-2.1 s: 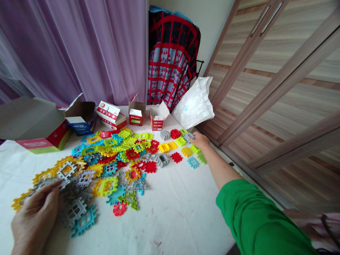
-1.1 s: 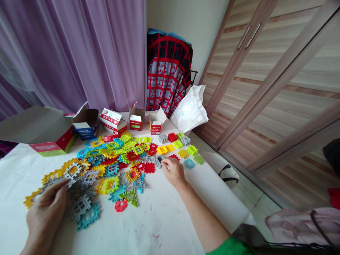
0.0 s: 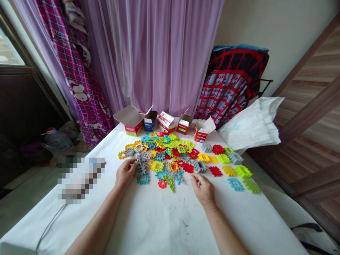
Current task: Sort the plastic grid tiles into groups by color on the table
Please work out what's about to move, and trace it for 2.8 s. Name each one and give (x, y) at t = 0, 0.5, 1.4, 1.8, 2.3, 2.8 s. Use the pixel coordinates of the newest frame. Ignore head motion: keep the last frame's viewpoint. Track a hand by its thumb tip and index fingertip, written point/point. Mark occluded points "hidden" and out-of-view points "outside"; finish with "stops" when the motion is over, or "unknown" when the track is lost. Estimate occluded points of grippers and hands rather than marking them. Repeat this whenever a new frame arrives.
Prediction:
small gray grid tile: hidden hidden (164, 168) (164, 169) (164, 167) (190, 168)
left hand: (135, 163)/(137, 161) (150, 161)/(147, 155) (136, 157)/(138, 154) (130, 158)/(132, 155) stops
right hand: (194, 177)/(190, 175) (194, 177)/(190, 176) (193, 176)/(190, 176) (163, 172)/(165, 166) (170, 169)/(164, 166) (190, 169)/(186, 164)

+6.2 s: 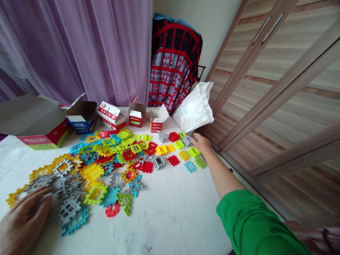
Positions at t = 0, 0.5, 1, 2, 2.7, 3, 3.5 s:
small gray gear tile: hidden hidden hidden hidden (107, 169) (130, 154) (142, 158)
right hand: (192, 139)/(192, 135) (187, 140)/(186, 138) (149, 147)/(145, 147) (70, 195)/(66, 183) (110, 166)/(106, 165) (135, 150)/(128, 149) (140, 165)/(143, 158)

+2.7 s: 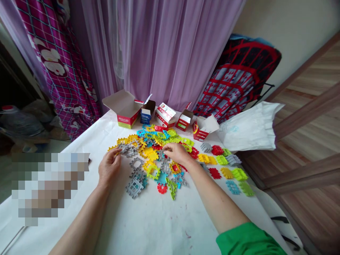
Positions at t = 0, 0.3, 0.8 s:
small gray gear tile: (161, 154) (178, 149) (187, 157)
right hand: (165, 152)/(161, 150) (184, 148)/(177, 145) (184, 162)/(188, 157)

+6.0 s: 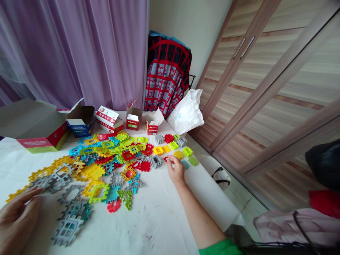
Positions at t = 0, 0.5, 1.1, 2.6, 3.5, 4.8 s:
right hand: (169, 161)/(166, 158) (161, 167)/(157, 165) (161, 168)/(158, 165) (117, 143)/(112, 141) (80, 163)/(92, 161) (138, 138)/(141, 136)

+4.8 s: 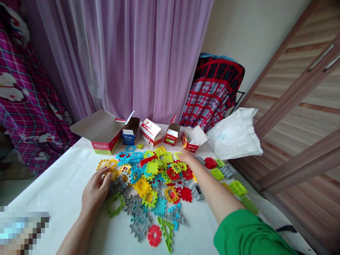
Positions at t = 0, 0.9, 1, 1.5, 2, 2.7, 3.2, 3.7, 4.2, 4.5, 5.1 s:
left hand: (110, 173)/(110, 170) (108, 173)/(109, 171) (109, 175)/(109, 171) (139, 232)/(131, 197) (127, 210)/(125, 195) (119, 206)/(112, 198) (123, 207)/(116, 198) (123, 208)/(121, 197) (125, 208)/(125, 196) (128, 209)/(128, 196) (129, 209)/(129, 198)
right hand: (177, 154)/(178, 152) (159, 169)/(156, 168) (165, 186)/(162, 189) (164, 231)/(164, 235) (181, 213)/(175, 213) (179, 211)/(172, 210) (182, 212)/(175, 212) (185, 214)/(179, 215) (178, 217)/(173, 215) (175, 204)/(170, 201) (154, 211)/(152, 213)

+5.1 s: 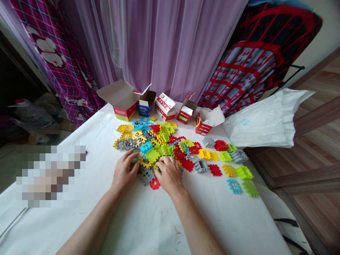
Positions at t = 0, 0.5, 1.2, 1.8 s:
lime green ring tile: hidden hidden (181, 171) (189, 175)
right hand: (157, 167)/(155, 168) (178, 172)/(176, 169) (185, 176)/(184, 174) (191, 183)/(192, 170)

